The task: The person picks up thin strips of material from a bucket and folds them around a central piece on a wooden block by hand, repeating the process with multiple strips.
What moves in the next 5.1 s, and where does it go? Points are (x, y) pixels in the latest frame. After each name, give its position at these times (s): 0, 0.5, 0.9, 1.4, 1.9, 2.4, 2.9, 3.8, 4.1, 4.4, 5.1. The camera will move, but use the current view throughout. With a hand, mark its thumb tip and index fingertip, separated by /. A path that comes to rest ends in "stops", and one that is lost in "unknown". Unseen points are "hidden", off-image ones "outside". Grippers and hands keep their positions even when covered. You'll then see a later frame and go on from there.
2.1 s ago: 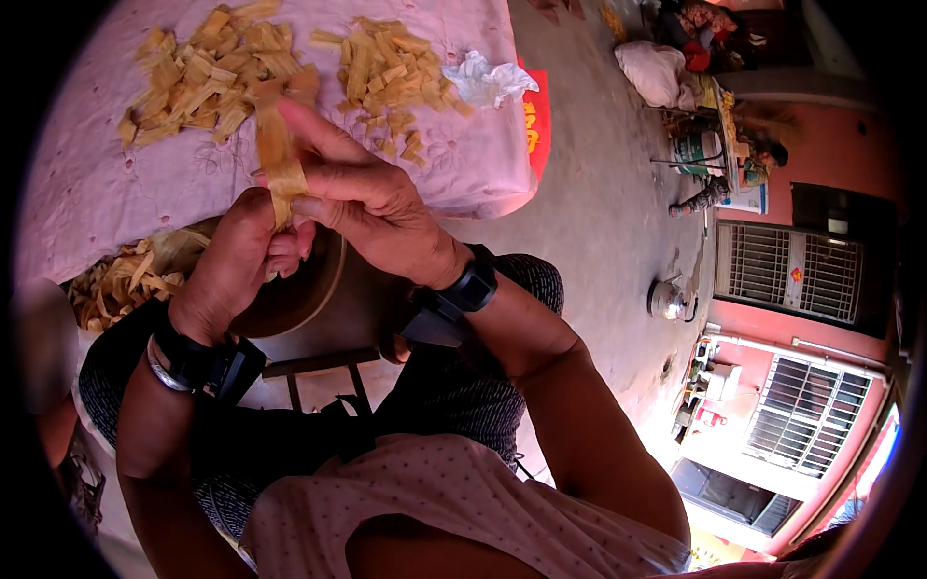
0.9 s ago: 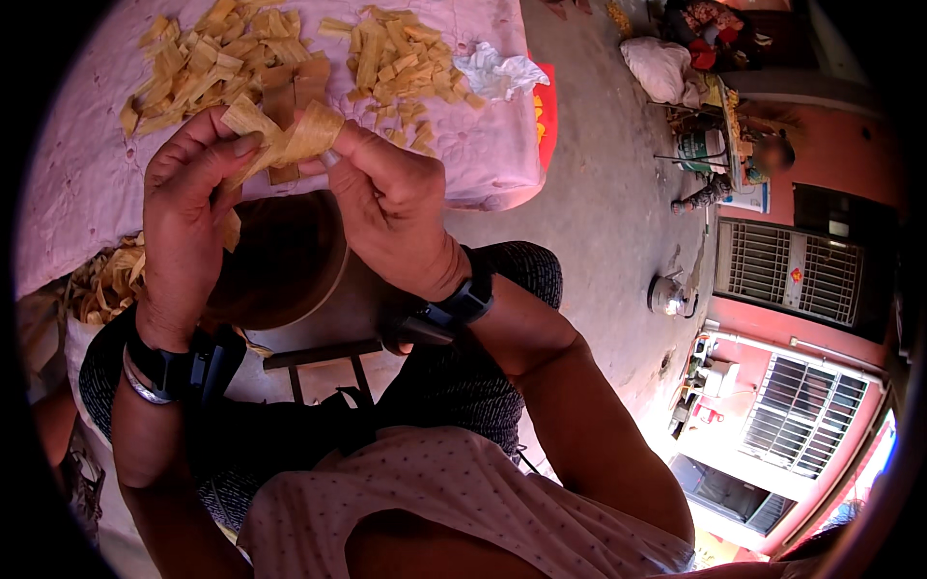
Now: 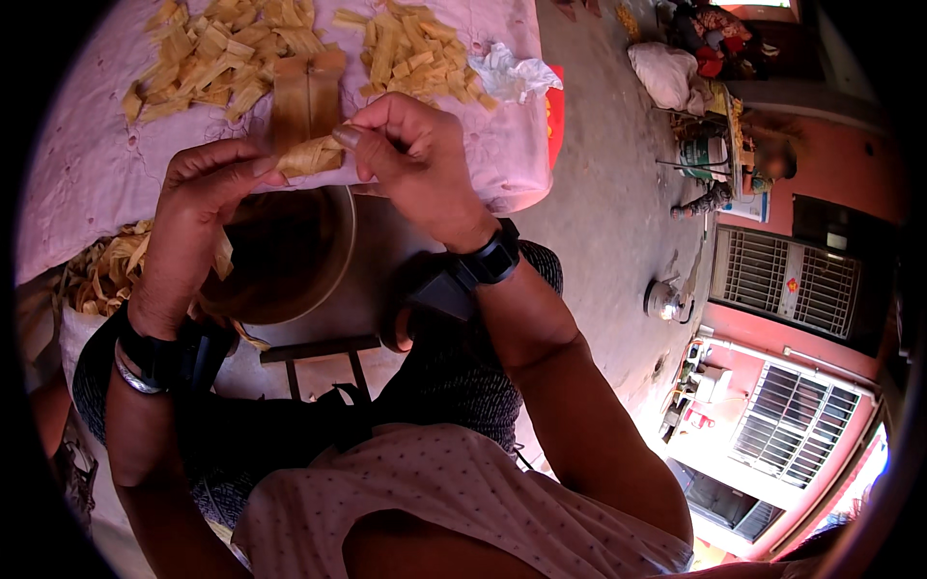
long pale yellow strip: (307, 156) (286, 182) (289, 181) (277, 200) (281, 119) (286, 188) (283, 179) (293, 139) (293, 183) stops
left hand: (264, 163)/(273, 164) (245, 175)/(248, 199) (234, 188)/(243, 204) (244, 196)/(246, 215) (217, 131)/(216, 152) (256, 171)/(265, 182) (254, 146)/(253, 179) (254, 152)/(276, 154) (270, 191)/(277, 199) (267, 176)/(270, 183) (250, 185)/(251, 202)
right hand: (341, 141)/(347, 142) (310, 173)/(321, 164) (320, 144)/(349, 172) (292, 212)/(297, 185) (347, 111)/(356, 103) (301, 162)/(320, 142) (311, 189)/(315, 185) (320, 139)/(302, 128) (306, 180)/(303, 177) (299, 174)/(311, 181) (299, 199)/(303, 168)

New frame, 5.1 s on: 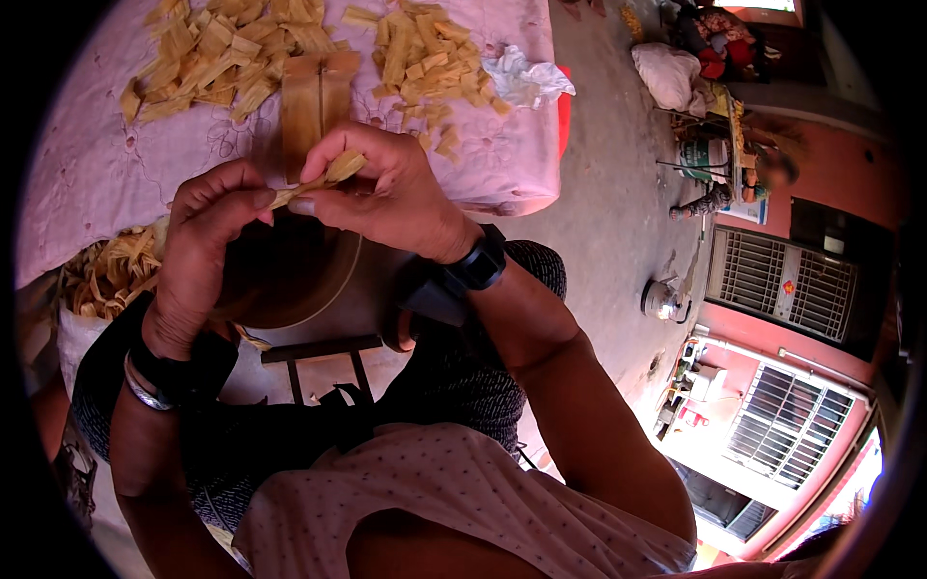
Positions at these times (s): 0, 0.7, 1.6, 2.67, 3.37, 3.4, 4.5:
long pale yellow strip: (300, 190) (276, 131) (314, 148) (313, 185) (296, 189) (308, 187) (288, 143)
left hand: (260, 190)/(260, 208) (230, 137)/(229, 148) (271, 111)/(257, 146) (298, 196)/(307, 198) (245, 188)/(257, 183) (251, 187)/(263, 184) (217, 152)/(202, 185)
right hand: (311, 204)/(314, 172) (350, 129)/(366, 123) (362, 178)/(330, 176) (328, 186)/(320, 182) (381, 125)/(385, 141) (366, 138)/(372, 155) (365, 138)/(373, 129)

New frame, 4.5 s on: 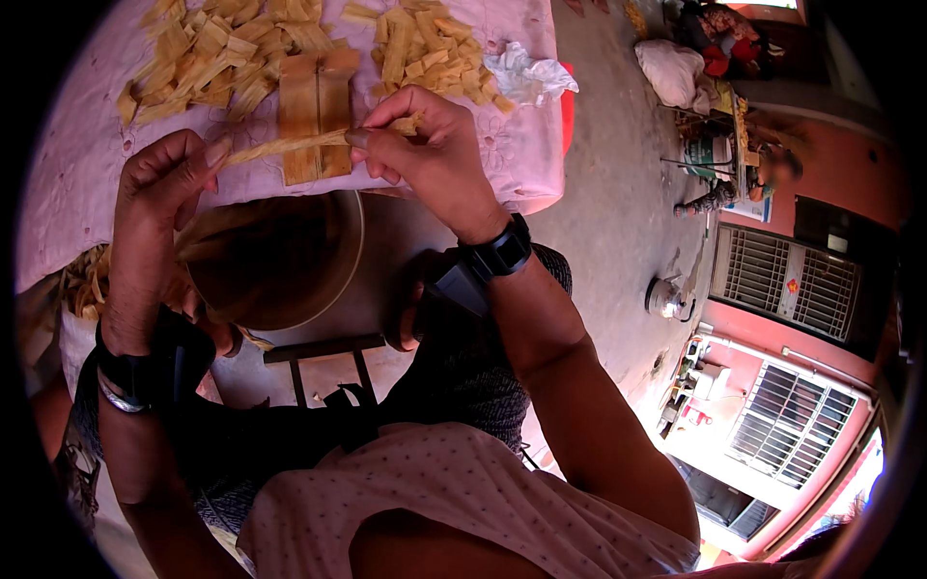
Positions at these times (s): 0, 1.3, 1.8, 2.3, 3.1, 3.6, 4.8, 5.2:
long pale yellow strip: (287, 145) (322, 163) (318, 159) (266, 173) (311, 193) (301, 198) (293, 207) (303, 189)
left hand: (216, 155)/(201, 189) (297, 144)/(279, 183) (291, 151)/(288, 216) (255, 153)/(277, 169) (297, 217)/(320, 204) (286, 210)/(285, 212) (248, 204)/(257, 222) (280, 202)/(287, 230)
right hand: (366, 139)/(373, 130) (371, 140)/(369, 156) (331, 178)/(303, 153) (297, 204)/(260, 177) (336, 192)/(316, 194) (319, 205)/(317, 197) (306, 215)/(309, 191) (311, 217)/(312, 195)

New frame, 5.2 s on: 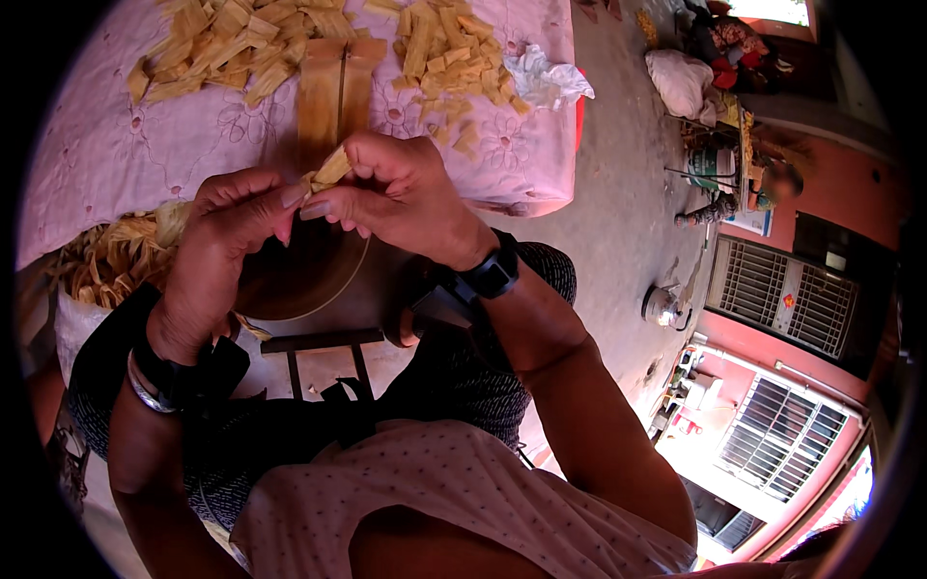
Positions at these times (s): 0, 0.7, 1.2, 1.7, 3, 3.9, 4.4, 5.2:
long pale yellow strip: (319, 177) (295, 206) (312, 193) (299, 210) (310, 122) (302, 166) (309, 177) (290, 168)
left hand: (296, 188)/(300, 217) (255, 195)/(257, 218) (290, 195)/(292, 210) (277, 200)/(274, 222) (242, 145)/(240, 176) (259, 165)/(259, 186) (265, 182)/(261, 199) (297, 169)/(311, 220)
right hand: (325, 206)/(327, 183) (327, 210)/(336, 190) (327, 181)/(341, 191) (315, 191)/(333, 226) (379, 117)/(385, 111) (330, 183)/(360, 164) (331, 135)/(358, 141) (327, 196)/(295, 162)

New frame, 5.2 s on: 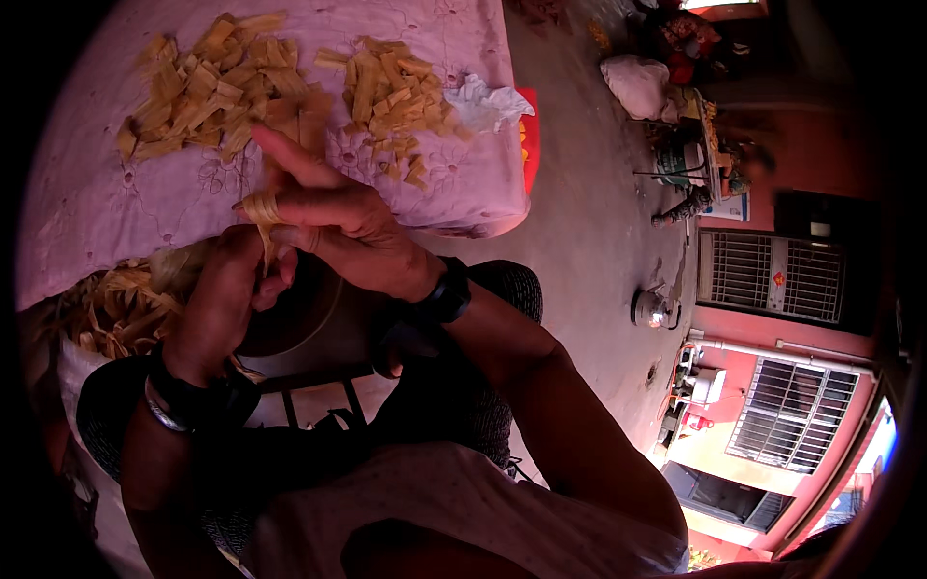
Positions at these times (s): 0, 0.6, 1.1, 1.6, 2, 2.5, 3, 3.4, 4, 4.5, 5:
long pale yellow strip: (262, 214) (286, 192) (286, 232) (297, 207) (287, 230) (277, 190) (261, 162) (257, 148) (296, 179) (316, 221) (297, 212)
knotted pale yellow piece: hidden hidden hidden hidden hidden hidden (332, 154) (329, 199) hidden hidden hidden
left hand: (269, 214)/(286, 257) (260, 214)/(280, 213) (267, 234)/(267, 240) (249, 223)/(247, 237) (252, 228)/(245, 249) (220, 199)/(223, 217) (223, 175)/(224, 182) (211, 164)/(212, 190) (254, 182)/(242, 207) (299, 221)/(287, 237) (283, 199)/(291, 220)
right hand: (294, 235)/(263, 209) (308, 187)/(288, 179) (299, 236)/(301, 234) (338, 187)/(344, 184) (303, 244)/(305, 218) (340, 176)/(345, 164) (336, 151)/(344, 147) (355, 144)/(330, 187) (331, 199)/(346, 200) (322, 189)/(329, 181) (328, 219)/(297, 208)

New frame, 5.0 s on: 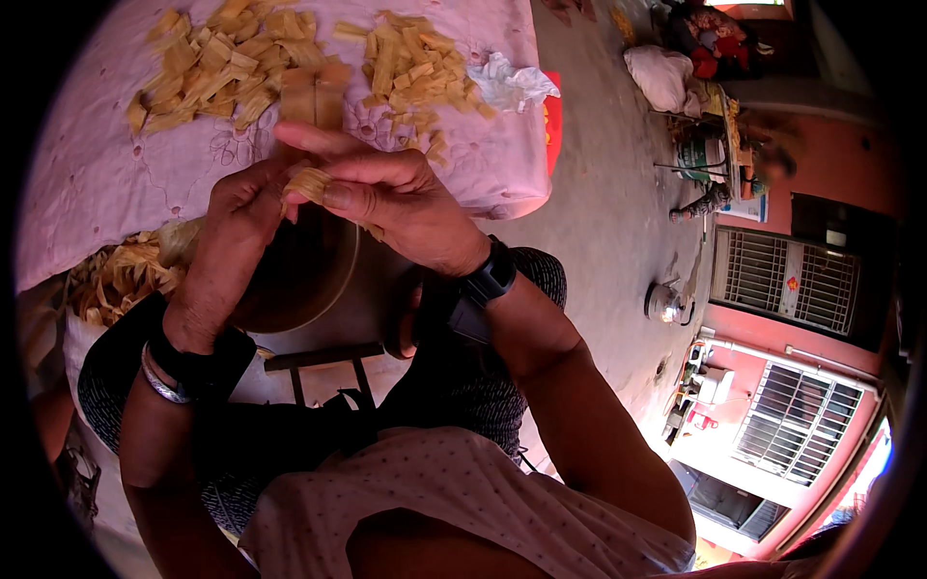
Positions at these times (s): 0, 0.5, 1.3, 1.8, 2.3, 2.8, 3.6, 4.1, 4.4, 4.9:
long pale yellow strip: (306, 184) (260, 219) (303, 226) (299, 209) (308, 198) (286, 207) (303, 185) (298, 188) (304, 160) (274, 199)
left hand: (292, 172)/(300, 194) (280, 192)/(300, 212) (282, 226)/(278, 229) (278, 208)/(285, 219) (252, 203)/(248, 223) (252, 201)/(259, 209) (270, 187)/(266, 194) (256, 171)/(250, 198) (270, 147)/(271, 179) (275, 183)/(298, 201)
right hand: (338, 191)/(306, 179) (288, 232)/(254, 201) (316, 222)/(314, 224) (320, 199)/(329, 196) (320, 201)/(329, 173) (320, 205)/(329, 188) (325, 175)/(348, 164) (323, 160)/(340, 173) (324, 179)/(298, 167) (293, 210)/(254, 179)

